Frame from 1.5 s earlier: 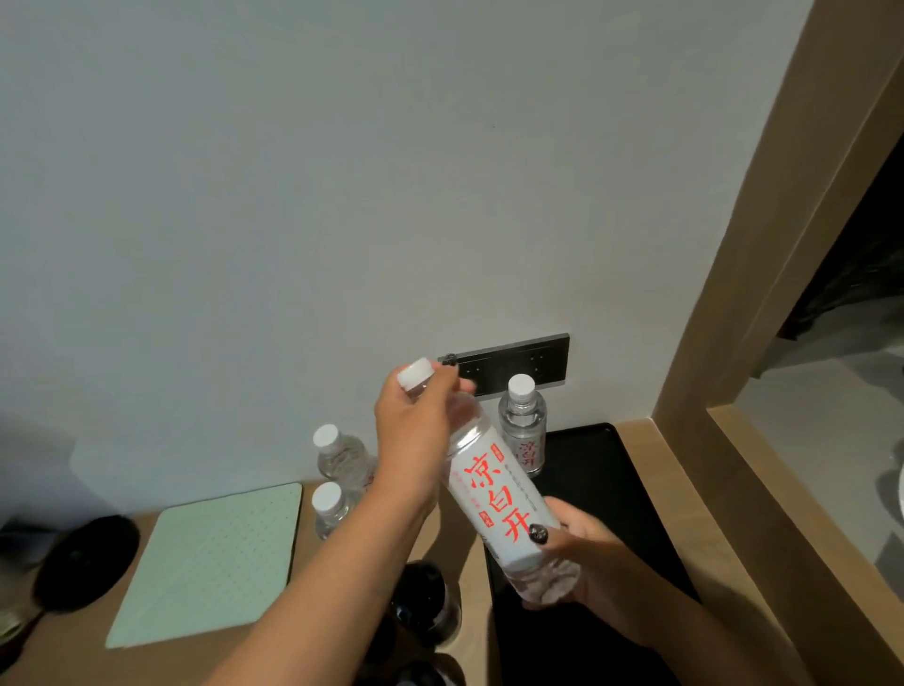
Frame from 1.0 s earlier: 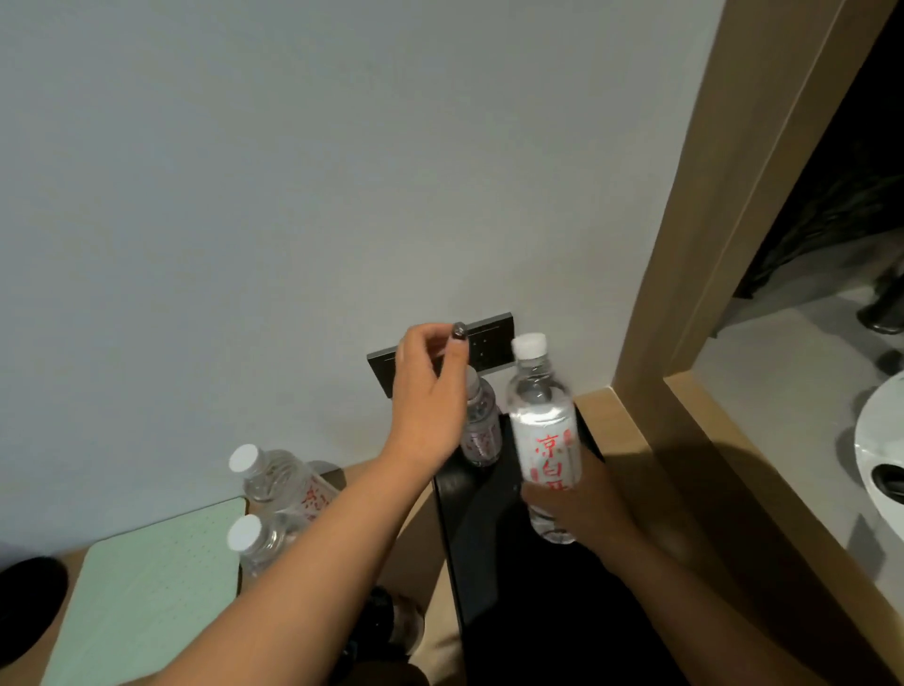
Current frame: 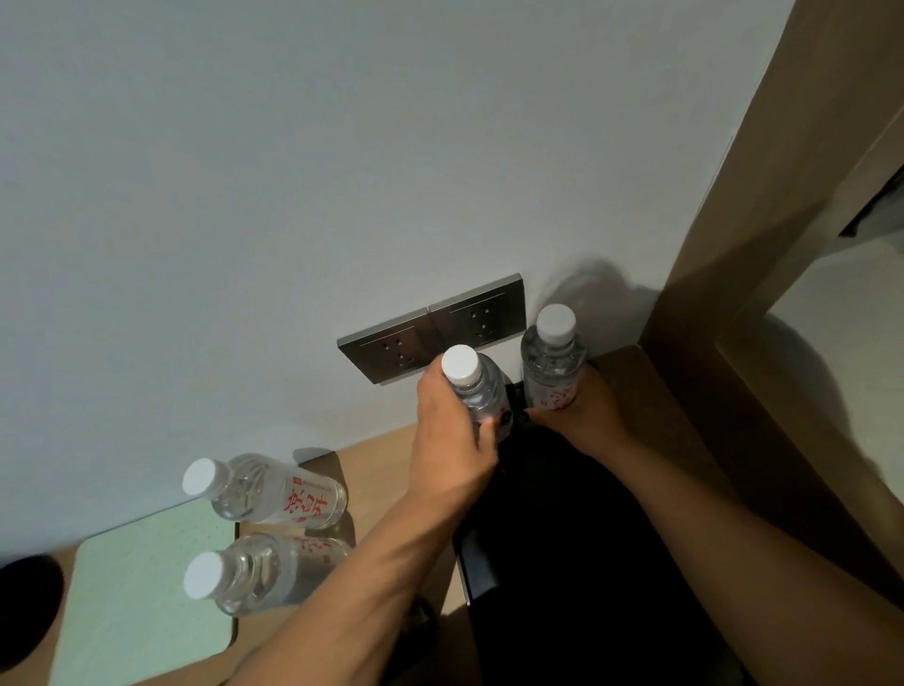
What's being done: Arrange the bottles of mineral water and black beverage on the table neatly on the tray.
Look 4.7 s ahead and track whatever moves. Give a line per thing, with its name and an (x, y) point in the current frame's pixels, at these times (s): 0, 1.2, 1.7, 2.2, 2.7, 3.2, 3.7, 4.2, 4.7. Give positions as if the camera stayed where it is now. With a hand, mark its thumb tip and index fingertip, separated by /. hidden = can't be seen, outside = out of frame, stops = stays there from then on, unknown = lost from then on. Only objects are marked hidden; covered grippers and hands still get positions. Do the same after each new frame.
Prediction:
clear water bottle with white cap: (268, 571) (268, 571) (268, 571) (268, 571) outside outside outside (86, 659) outside
left hand: (489, 414)/(455, 356) (459, 450)/(396, 371) (150, 537)/(130, 493) (221, 610)/(206, 577) (290, 668)/(282, 618) (103, 642)/(137, 641) outside/(124, 624) outside/(170, 656) (277, 519)/(212, 495)
right hand: (522, 417)/(544, 369) (548, 464)/(589, 395) (301, 645)/(321, 554) (240, 594)/(244, 530) (246, 595)/(228, 568) outside/(176, 617) outside outside/(131, 520) (261, 635)/(287, 563)

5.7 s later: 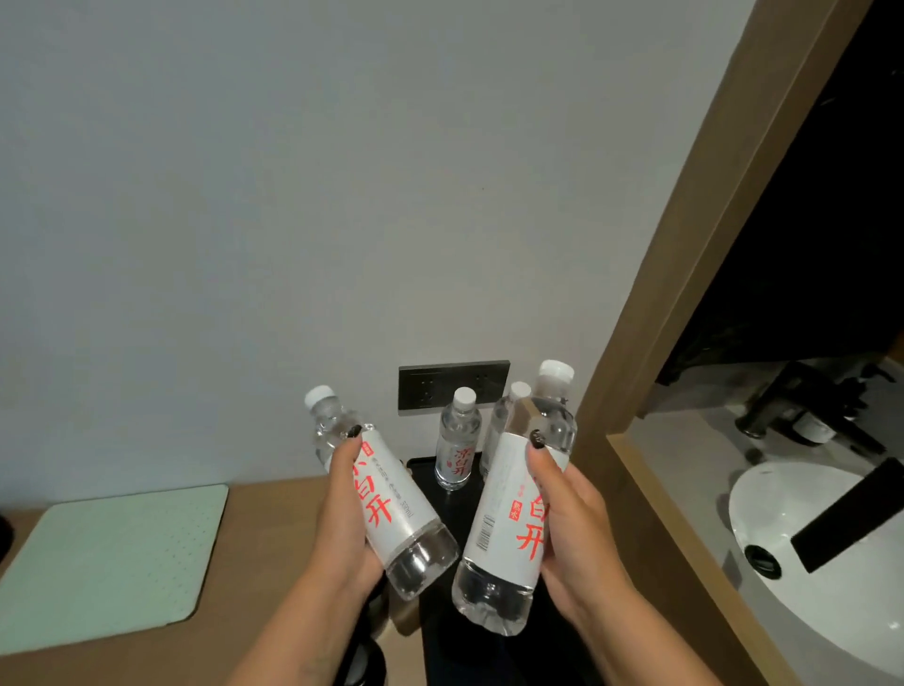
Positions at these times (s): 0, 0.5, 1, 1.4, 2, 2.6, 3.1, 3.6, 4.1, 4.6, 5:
clear water bottle with white cap: (517, 502) (541, 467) (487, 458) (479, 464) (468, 457) (485, 444) (485, 444) (470, 464) (467, 468) stops
clear water bottle with white cap: (381, 494) (412, 468) (412, 477) (415, 467) (417, 463) (446, 460) (542, 472) (525, 470) (521, 465) (523, 461) (518, 467)
left hand: (371, 434)/(390, 458) (401, 413)/(419, 442) (398, 433)/(419, 454) (400, 427)/(425, 449) (408, 436)/(424, 452) (459, 463)/(436, 439) (544, 469)/(509, 417) (484, 474)/(466, 429) (481, 478)/(467, 437) (437, 482)/(423, 446) (366, 556)/(358, 526)
right hand: (523, 455)/(507, 457) (528, 455)/(534, 451) (471, 484)/(484, 452) (450, 509)/(479, 483) (447, 500)/(468, 464) (487, 541)/(490, 494) (490, 537)/(523, 494) (490, 518)/(518, 483) (492, 503)/(519, 472) (488, 500)/(510, 472) (494, 578)/(531, 532)

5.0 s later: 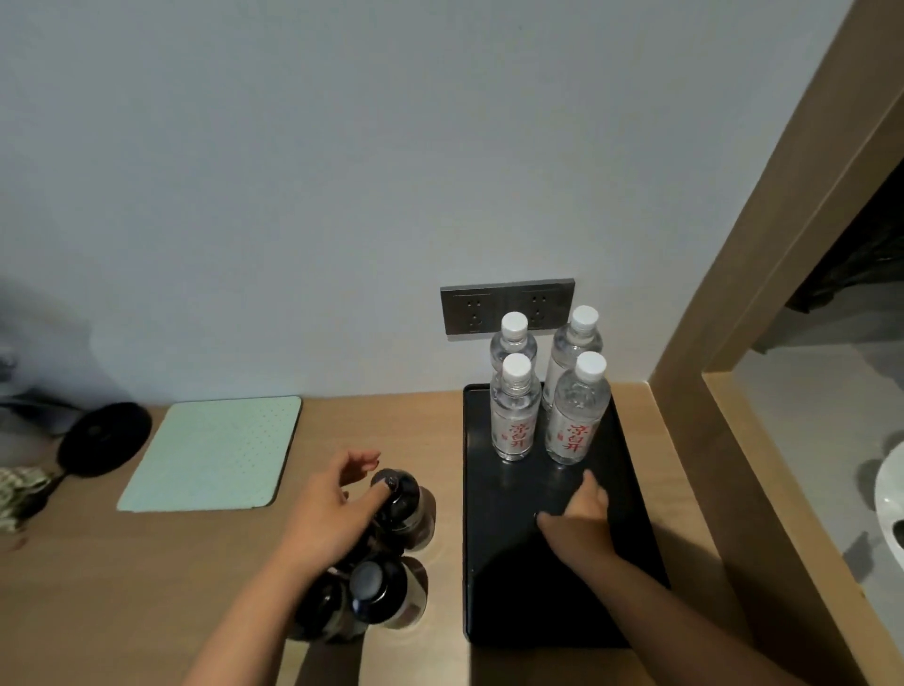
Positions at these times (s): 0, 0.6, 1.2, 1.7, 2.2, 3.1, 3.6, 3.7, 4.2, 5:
black beverage bottle: (404, 509) (394, 511) (295, 464) (252, 477) (228, 513) (358, 605) (406, 543) (397, 533) (375, 515) (397, 512)
black beverage bottle: (387, 591) (387, 591) (387, 591) (387, 591) (393, 591) (462, 573) (558, 529) (558, 515) (516, 484) (457, 489)
left hand: (389, 484)/(384, 454) (378, 489)/(384, 459) (162, 436)/(217, 377) (171, 440)/(272, 433) (157, 461)/(251, 480) (343, 553)/(393, 590) (388, 485)/(431, 498) (373, 479)/(420, 490) (361, 468)/(407, 476) (396, 491)/(429, 472)
right hand: (539, 516)/(590, 474) (441, 536)/(455, 486) (290, 537)/(302, 470) (248, 571)/(279, 498) (358, 595)/(366, 566) (484, 494)/(496, 467) (556, 472)/(567, 448) (557, 471)/(569, 450) (522, 464)/(521, 431) (533, 427)/(529, 400)

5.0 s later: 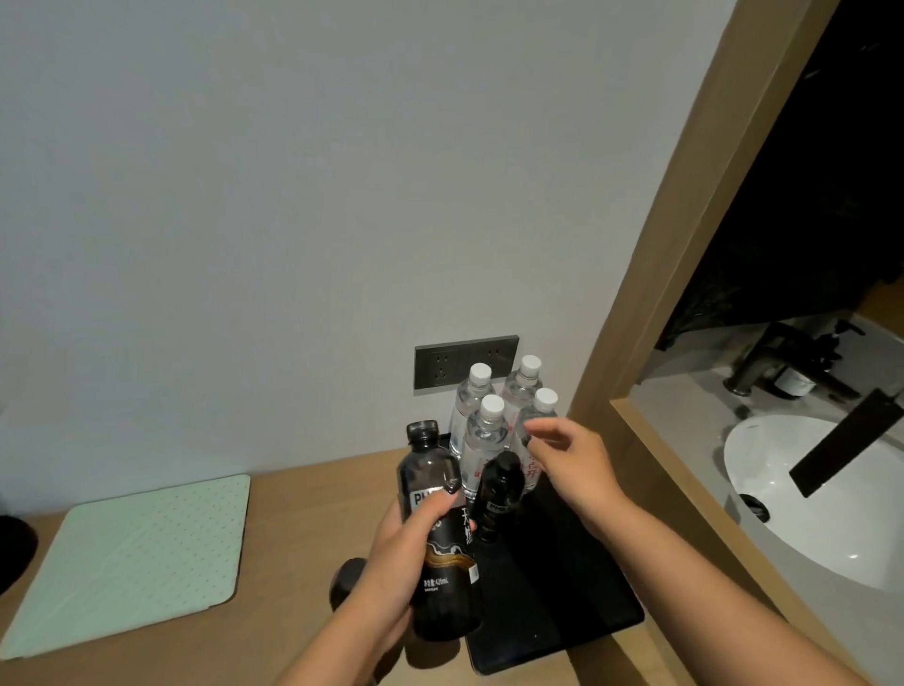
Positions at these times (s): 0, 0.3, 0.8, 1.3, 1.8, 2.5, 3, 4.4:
black beverage bottle: (436, 533) (500, 562) (576, 504) (547, 488) (546, 484) (547, 475) stops
black beverage bottle: (350, 583) (350, 583) (350, 583) (350, 583) (350, 583) (350, 583) (358, 597) (335, 684)
black beverage bottle: (334, 673) (334, 673) (334, 673) (334, 673) (334, 673) (334, 673) (334, 673) (234, 673)
left hand: (459, 499)/(458, 492) (543, 532)/(525, 505) (517, 465)/(509, 438) (499, 472)/(499, 446) (505, 470)/(504, 436) (358, 514)/(374, 491) (288, 611)/(304, 588) outside
right hand: (529, 443)/(521, 423) (498, 448)/(492, 435) (566, 461)/(567, 450) (551, 460)/(550, 446) (552, 464)/(549, 442) (451, 499)/(446, 462) (342, 584)/(335, 551) (321, 664)/(328, 628)

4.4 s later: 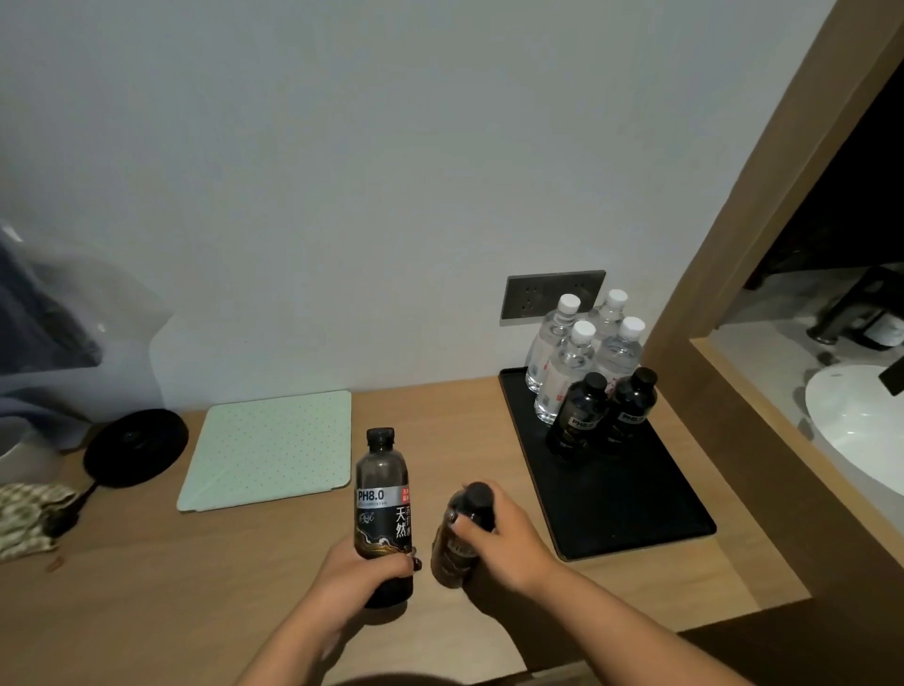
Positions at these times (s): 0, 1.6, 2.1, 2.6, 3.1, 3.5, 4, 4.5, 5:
black beverage bottle: (462, 535) (603, 450) (602, 444) (608, 441) (608, 441) (612, 443) (605, 447) stops
black beverage bottle: (383, 518) (455, 504) (507, 464) (559, 458) (655, 485) (661, 460) (642, 451) stops
left hand: (418, 578)/(414, 553) (471, 568)/(452, 535) (549, 514)/(546, 486) (629, 511)/(602, 482) (725, 539)/(683, 491) (631, 435)/(636, 408) (628, 423)/(621, 395) (624, 422)/(620, 394) (623, 425)/(609, 389)
right hand: (450, 519)/(453, 494) (584, 465)/(603, 419) (592, 465)/(608, 427) (667, 402)/(668, 377) (696, 415)/(684, 404) (683, 424)/(684, 411) (664, 431)/(660, 409) stops

